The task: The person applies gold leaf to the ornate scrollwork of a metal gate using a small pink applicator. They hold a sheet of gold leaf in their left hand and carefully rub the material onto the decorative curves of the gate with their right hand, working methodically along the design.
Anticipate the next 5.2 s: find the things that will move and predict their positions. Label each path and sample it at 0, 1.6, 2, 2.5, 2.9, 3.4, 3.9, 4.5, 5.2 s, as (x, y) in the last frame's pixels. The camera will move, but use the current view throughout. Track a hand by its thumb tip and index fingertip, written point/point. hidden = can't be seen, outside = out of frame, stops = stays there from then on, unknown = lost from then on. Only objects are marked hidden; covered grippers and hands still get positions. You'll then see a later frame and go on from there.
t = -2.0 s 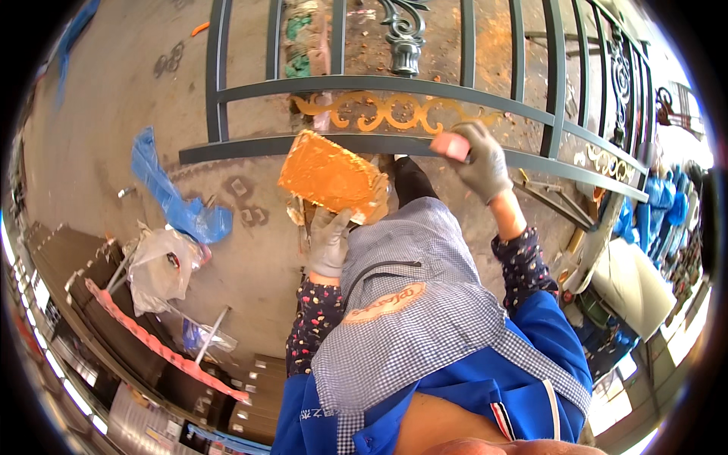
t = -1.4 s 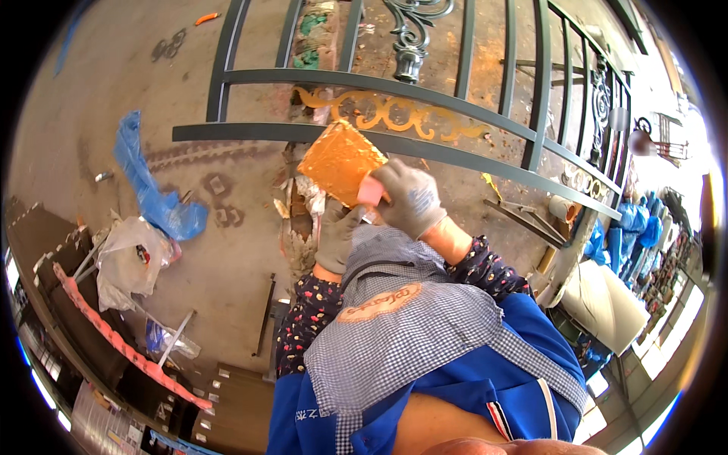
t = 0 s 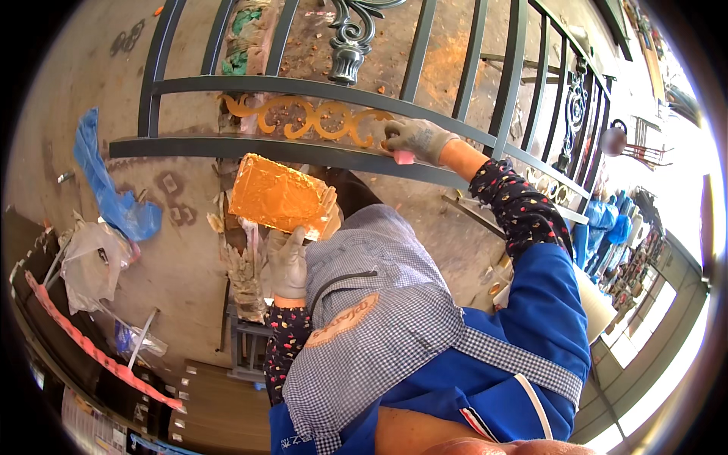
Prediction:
gold-coated rectangular cardboard palette: (282, 198) (269, 201) (266, 200) (272, 190) (276, 184) (280, 185) (277, 186) (286, 182) (287, 186)
small pink sponge applicator: (403, 154) (401, 154) (427, 153) (430, 150) (446, 152) (433, 136) (441, 140) (449, 142) (454, 147)
left hand: (298, 229)/(299, 211) (288, 234)/(277, 211) (282, 232)/(274, 209) (286, 225)/(281, 200) (288, 225)/(284, 200) (290, 223)/(288, 200) (289, 223)/(284, 198) (295, 223)/(291, 195) (297, 224)/(291, 195)
right hand: (405, 150)/(390, 147) (408, 150)/(397, 149) (431, 154)/(423, 141) (429, 155)/(430, 143) (439, 154)/(447, 144) (427, 136)/(439, 141) (433, 140)/(444, 144) (440, 141)/(453, 145) (446, 144)/(455, 152)

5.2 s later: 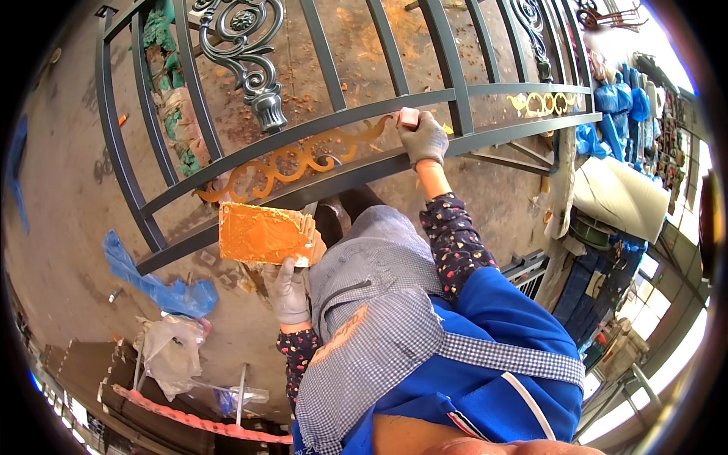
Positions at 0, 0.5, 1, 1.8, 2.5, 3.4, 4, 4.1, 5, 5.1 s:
gold-coated rectangular cardboard palette: (268, 235) (273, 227) (283, 209) (291, 220) (294, 215) (287, 218) (280, 224) (280, 224) (299, 246) (314, 259)
small pink sponge applicator: (407, 118) (373, 163) (304, 228) (403, 124) (388, 123) (375, 140) (388, 125) (379, 126) (420, 153) (423, 187)
left hand: (288, 262)/(278, 239) (296, 255)/(289, 235) (315, 246)/(310, 226) (311, 250)/(305, 228) (312, 248)/(303, 230) (306, 249)/(297, 229) (301, 251)/(294, 234) (301, 251)/(294, 233) (331, 279)/(314, 250) (342, 285)/(325, 258)
right hand: (397, 120)/(412, 122) (369, 167)/(379, 153) (317, 231)/(308, 214) (395, 131)/(408, 124) (385, 127)/(398, 122) (380, 144)/(387, 134) (382, 131)/(394, 123) (378, 132)/(389, 124) (415, 166)/(420, 146) (417, 197)/(420, 175)

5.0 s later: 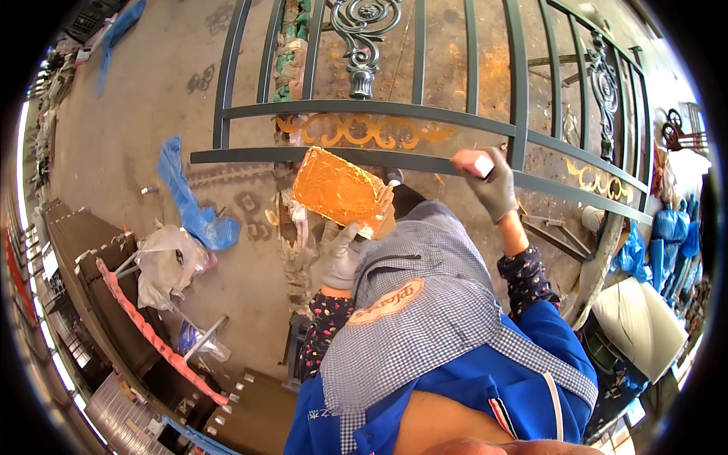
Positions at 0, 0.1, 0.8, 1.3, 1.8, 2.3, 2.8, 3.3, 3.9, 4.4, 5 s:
gold-coated rectangular cardboard palette: (341, 191) (348, 207) (477, 225) (576, 219) (588, 217) (589, 234) (579, 233) (586, 233) (594, 184) (573, 105) (538, 107)
small pink sponge applicator: (473, 163) (466, 189) (528, 256) (615, 220) (624, 242) (625, 250) (594, 257) (604, 248) (633, 208) (633, 154) (599, 80)
left hand: (353, 229)/(352, 204) (360, 240)/(357, 214) (482, 270)/(481, 240) (567, 252)/(566, 233) (576, 248)/(578, 230) (574, 254)/(582, 232) (564, 256)/(571, 239) (572, 254)/(576, 240) (587, 209)/(587, 191) (576, 127)/(566, 111) (548, 128)/(537, 118)
right hand: (466, 171)/(476, 157) (457, 197)/(467, 178) (520, 262)/(533, 245) (608, 229)/(618, 217) (617, 248)/(623, 238) (619, 257)/(626, 242) (592, 264)/(603, 253) (598, 259)/(606, 251) (631, 220)/(629, 202) (632, 155)/(629, 149) (596, 84)/(600, 78)

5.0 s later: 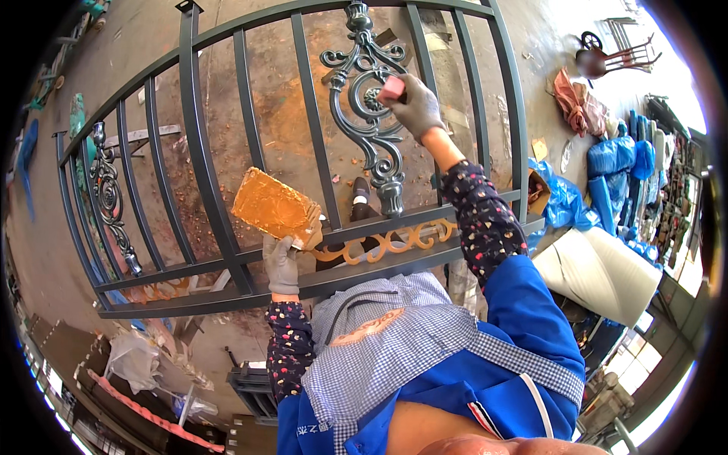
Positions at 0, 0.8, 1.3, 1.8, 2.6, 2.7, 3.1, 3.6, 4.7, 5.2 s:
gold-coated rectangular cardboard palette: (276, 208) (279, 211) (282, 197) (313, 135) (318, 138) (321, 137) (320, 137) stops
small pink sponge applicator: (391, 90) (378, 84) (367, 104) (392, 103) (325, 127) (333, 140) (350, 144) (353, 102) (385, 81) (373, 87)
left hand: (287, 237)/(281, 219) (293, 238)/(286, 220) (293, 225)/(288, 209) (314, 165)/(314, 160) (313, 166)/(319, 169) (315, 166)/(321, 169) (314, 173)/(318, 174) (309, 174)/(301, 167) (315, 169)/(305, 159) (314, 168)/(298, 159)
right hand: (384, 102)/(395, 84) (380, 95)/(379, 83) (375, 105)/(369, 90) (391, 106)/(390, 92) (330, 134)/(327, 117) (338, 141)/(331, 125) (354, 148)/(351, 133) (361, 101)/(356, 85) (383, 86)/(386, 70) (380, 86)/(369, 78)

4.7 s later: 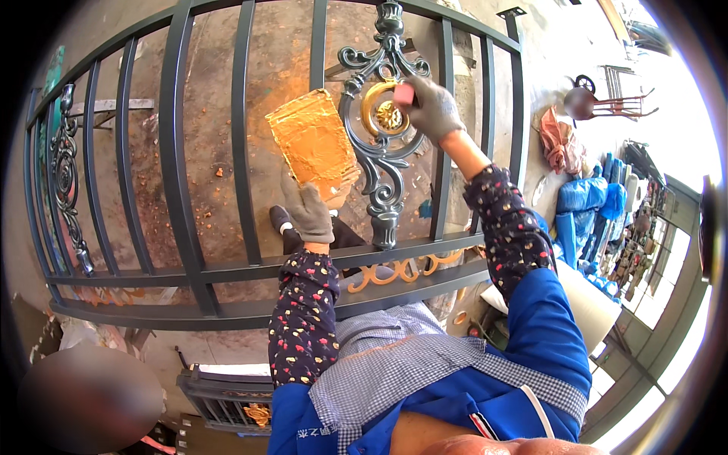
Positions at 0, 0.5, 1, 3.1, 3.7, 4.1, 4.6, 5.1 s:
small pink sponge applicator: (403, 96) (389, 100) (407, 122) (410, 141) (417, 125) (415, 101) (426, 93) (416, 124)
right hand: (400, 100)/(407, 84) (397, 100)/(387, 88) (403, 128)/(407, 111) (409, 146)/(407, 134) (423, 133)/(421, 119) (419, 104)/(421, 89) (419, 106)/(425, 94) (409, 132)/(415, 117)

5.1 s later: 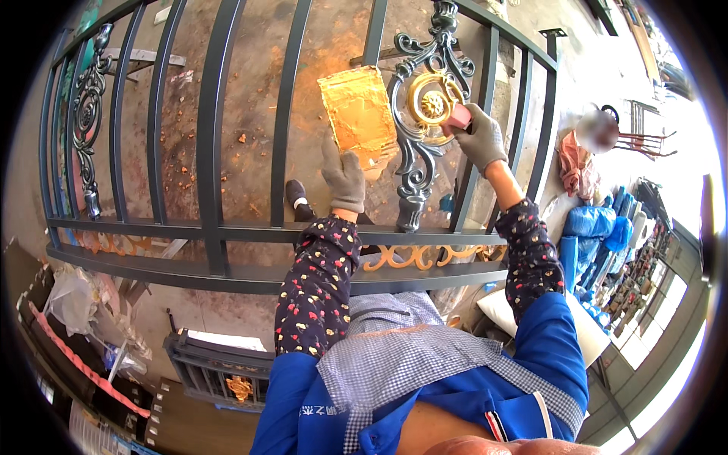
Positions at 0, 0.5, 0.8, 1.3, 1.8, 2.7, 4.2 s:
small pink sponge applicator: (457, 117) (365, 122) (373, 137) (460, 58) (437, 65) (454, 46) (446, 29)
left hand: (346, 149)/(335, 128) (351, 147)/(338, 127) (347, 154)/(339, 132) (339, 161)/(330, 143) (340, 159)/(327, 139) (342, 158)/(328, 143) (336, 160)/(332, 159)
right hand: (450, 123)/(457, 111) (366, 129)/(372, 111) (378, 142)/(382, 124) (453, 66)/(462, 54) (437, 69)/(442, 57) (456, 54)/(453, 41) (442, 35)/(449, 22)

